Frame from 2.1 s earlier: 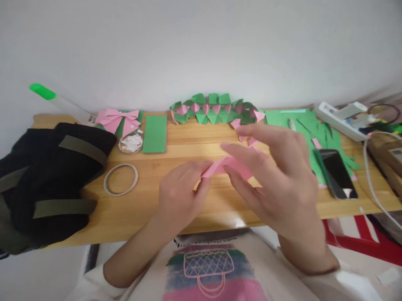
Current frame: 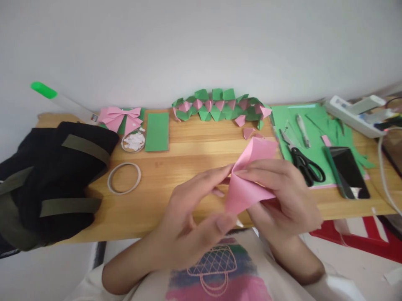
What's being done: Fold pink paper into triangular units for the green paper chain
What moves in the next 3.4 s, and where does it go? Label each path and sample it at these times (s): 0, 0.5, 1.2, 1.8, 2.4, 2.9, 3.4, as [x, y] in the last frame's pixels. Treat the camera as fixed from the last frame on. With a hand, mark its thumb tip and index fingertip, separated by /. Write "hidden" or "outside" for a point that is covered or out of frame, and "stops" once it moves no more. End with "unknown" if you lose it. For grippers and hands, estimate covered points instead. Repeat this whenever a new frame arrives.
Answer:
creased pink paper sheet: [249, 173] [251, 167] [254, 175] [248, 175] [246, 172] [244, 200] [241, 205]
left hand: [237, 210]/[246, 165] [225, 183]/[242, 161] [230, 192]/[253, 167] [222, 178]/[237, 167] [225, 175]/[229, 174] [227, 181]/[222, 187] [233, 188]/[227, 188]
right hand: [243, 180]/[236, 175] [239, 186]/[223, 176] [240, 190]/[224, 184] [235, 184]/[230, 177] [235, 176]/[234, 188] [249, 176]/[244, 179] [244, 184]/[240, 189]

